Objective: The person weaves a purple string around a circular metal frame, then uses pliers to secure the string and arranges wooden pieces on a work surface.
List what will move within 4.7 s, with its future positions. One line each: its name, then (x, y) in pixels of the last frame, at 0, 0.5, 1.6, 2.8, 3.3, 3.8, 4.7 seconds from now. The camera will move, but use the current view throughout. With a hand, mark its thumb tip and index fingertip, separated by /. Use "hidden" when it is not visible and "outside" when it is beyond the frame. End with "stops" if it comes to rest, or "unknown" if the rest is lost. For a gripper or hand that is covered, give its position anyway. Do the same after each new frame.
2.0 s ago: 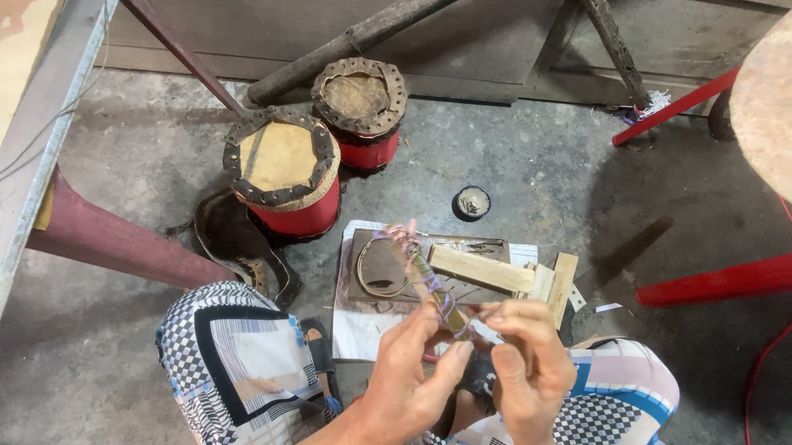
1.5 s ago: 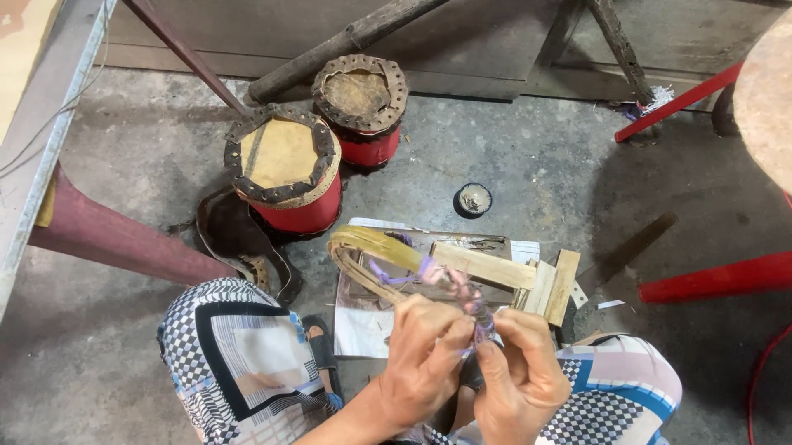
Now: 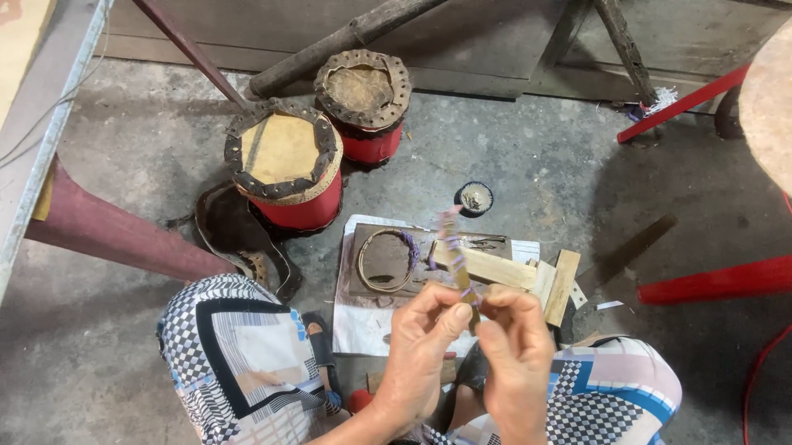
bamboo hoop tied with purple and pink string: (460, 272) (454, 299) (437, 314) (431, 298) (444, 288) (441, 278) (447, 281)
left hand: (469, 308)/(465, 316) (445, 311)/(436, 273) (458, 327)/(455, 314) (394, 248)/(411, 252) (373, 249)/(398, 256) (378, 253)/(385, 249) (381, 250)/(389, 253)
right hand: (487, 321)/(494, 304) (481, 317)/(482, 295) (464, 311)/(463, 321) (473, 264)/(457, 255) (487, 267)/(474, 266) (488, 262)/(474, 261) (497, 264)/(485, 263)

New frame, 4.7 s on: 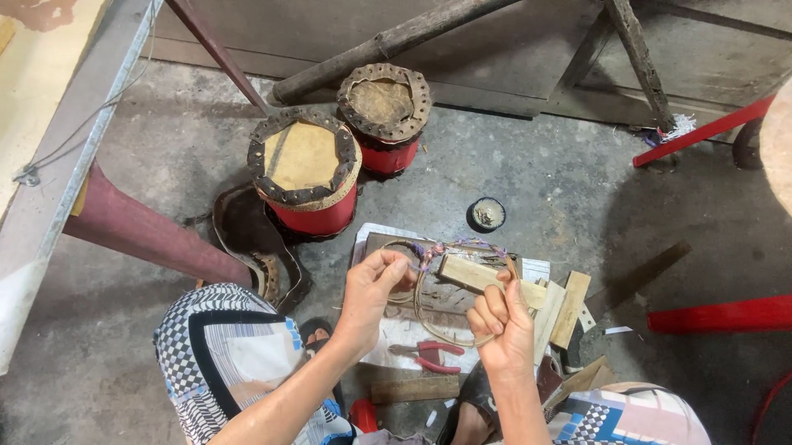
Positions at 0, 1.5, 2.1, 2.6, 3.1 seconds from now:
bamboo hoop tied with purple and pink string: (465, 294) (413, 239) (410, 245) (411, 224) (428, 205)
metal scissors: hidden outside outside (552, 428) (560, 369)
left hand: (403, 259)/(409, 262) (401, 229)/(396, 221) (408, 230)/(399, 228) (411, 231)/(407, 225) (432, 267)/(426, 254)
right hand: (515, 280)/(503, 279) outside outside unknown

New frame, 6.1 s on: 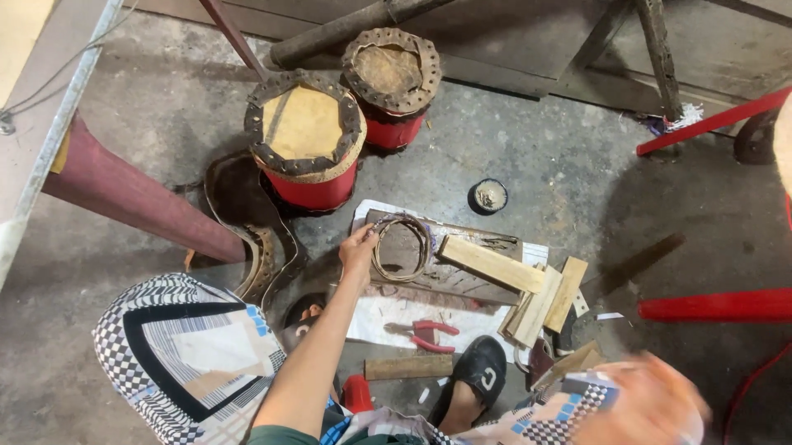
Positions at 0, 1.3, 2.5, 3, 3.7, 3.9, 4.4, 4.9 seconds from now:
bamboo hoop tied with purple and pink string: (401, 247) (399, 248) (507, 295) (540, 352) (536, 377) (535, 368) (483, 303) (502, 292)
left hand: (376, 237)/(371, 225) (375, 243)/(368, 230) (483, 314)/(499, 286) (516, 326)/(539, 348) (554, 382)/(566, 425) (542, 364)/(549, 401) (461, 270)/(474, 251) (438, 276)/(456, 322)
right hand: (675, 380)/(655, 359) (418, 270)/(429, 256) (567, 307)/(579, 255) (615, 340)/(579, 322) (585, 331)/(561, 320) (583, 325)/(557, 316) (575, 293)/(536, 267) (567, 284)/(547, 287)

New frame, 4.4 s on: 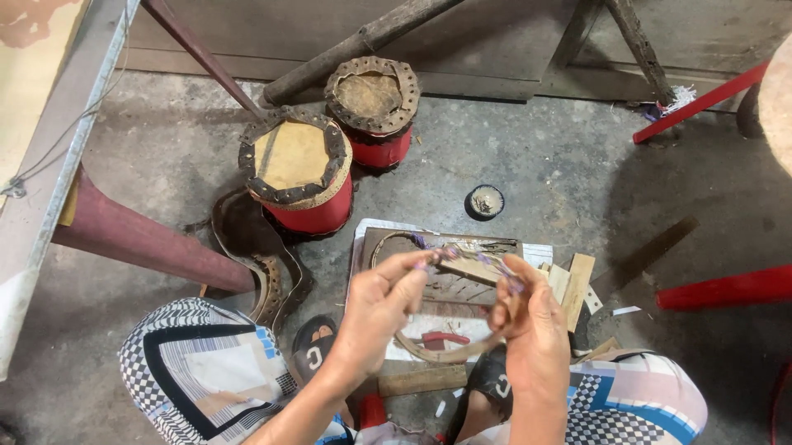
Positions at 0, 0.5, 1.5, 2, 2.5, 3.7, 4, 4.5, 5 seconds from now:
bamboo hoop tied with purple and pink string: (453, 304) (470, 291) (473, 261) (446, 289) (429, 294) (441, 287) (442, 318) (450, 345) (449, 337)
left hand: (422, 274)/(437, 254) (403, 281)/(422, 324) (438, 307)/(466, 292) (468, 346)/(481, 326) (462, 340)/(480, 332) (453, 307)/(453, 313) (443, 338)/(452, 352) (459, 335)/(469, 370) (454, 347)/(435, 351)
right hand: (543, 285)/(507, 264) (539, 277)/(518, 282) (518, 283)/(531, 298) (494, 294)/(510, 306) (474, 295)/(494, 312) (518, 327)/(526, 327) (488, 325)/(475, 301) (490, 334)/(483, 321) (476, 334)/(470, 321)

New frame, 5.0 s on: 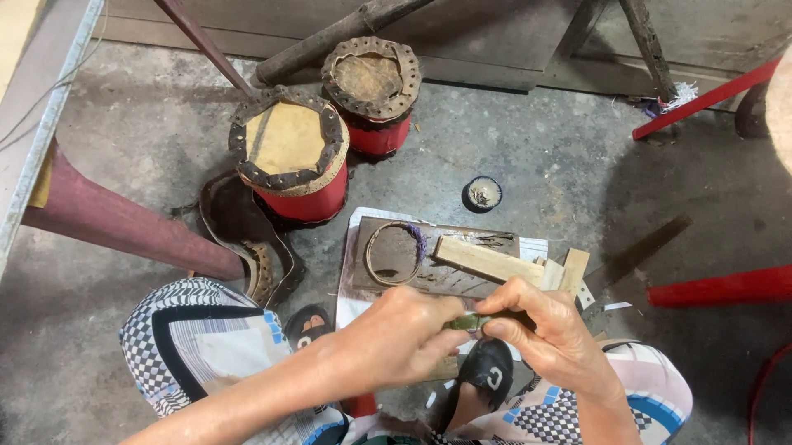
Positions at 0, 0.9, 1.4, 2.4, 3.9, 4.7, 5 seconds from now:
bamboo hoop tied with purple and pink string: (460, 325) (456, 312) (441, 279) (397, 253) (397, 251) (399, 248) (390, 247)
left hand: (466, 336)/(445, 340) (463, 322)/(458, 327) (403, 240)/(406, 258) (367, 243)/(368, 235) (370, 247)/(369, 235) (380, 248)/(372, 231) (370, 245)/(356, 228)
right hand: (488, 323)/(480, 310) (469, 308)/(467, 303) (495, 261)/(481, 274) (421, 267)/(431, 251) (421, 264)/(433, 249) (419, 264)/(434, 246) (413, 267)/(425, 250)

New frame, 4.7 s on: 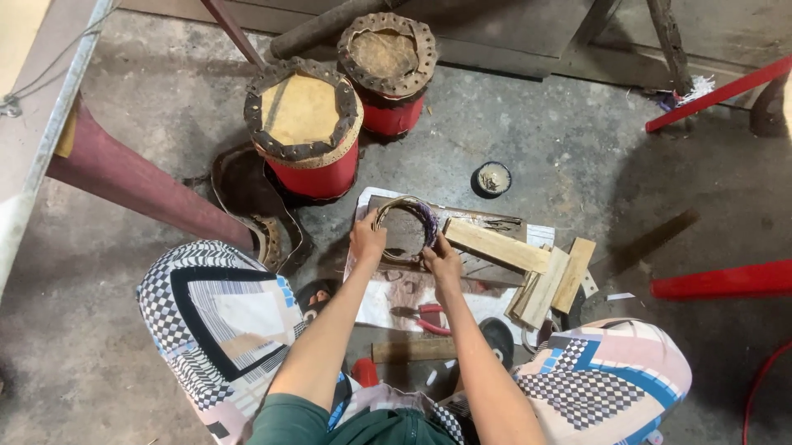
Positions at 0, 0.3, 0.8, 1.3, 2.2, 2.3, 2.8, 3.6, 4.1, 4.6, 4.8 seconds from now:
bamboo hoop tied with purple and pink string: (403, 230) (395, 229) (392, 227) (411, 228) (436, 238) (437, 233) (446, 237) (444, 260) (453, 242) (408, 226) (396, 226)
left hand: (384, 230)/(377, 212) (375, 226)/(362, 209) (365, 224)/(365, 208) (371, 194)/(383, 201) (393, 193)/(390, 237) (382, 187)/(405, 225) (413, 219)/(407, 259) (418, 228)/(407, 260) (403, 220)/(420, 252) (374, 207)/(377, 200) (374, 211)/(365, 206)
right hand: (423, 246)/(439, 230) (417, 249)/(430, 234) (417, 250)/(426, 235) (444, 230)/(438, 230) (494, 216)/(478, 244) (501, 215)/(484, 242) (520, 214)/(495, 196) (478, 221)/(467, 239) (508, 212)/(483, 228) (438, 235)/(444, 220) (429, 234)/(435, 221)

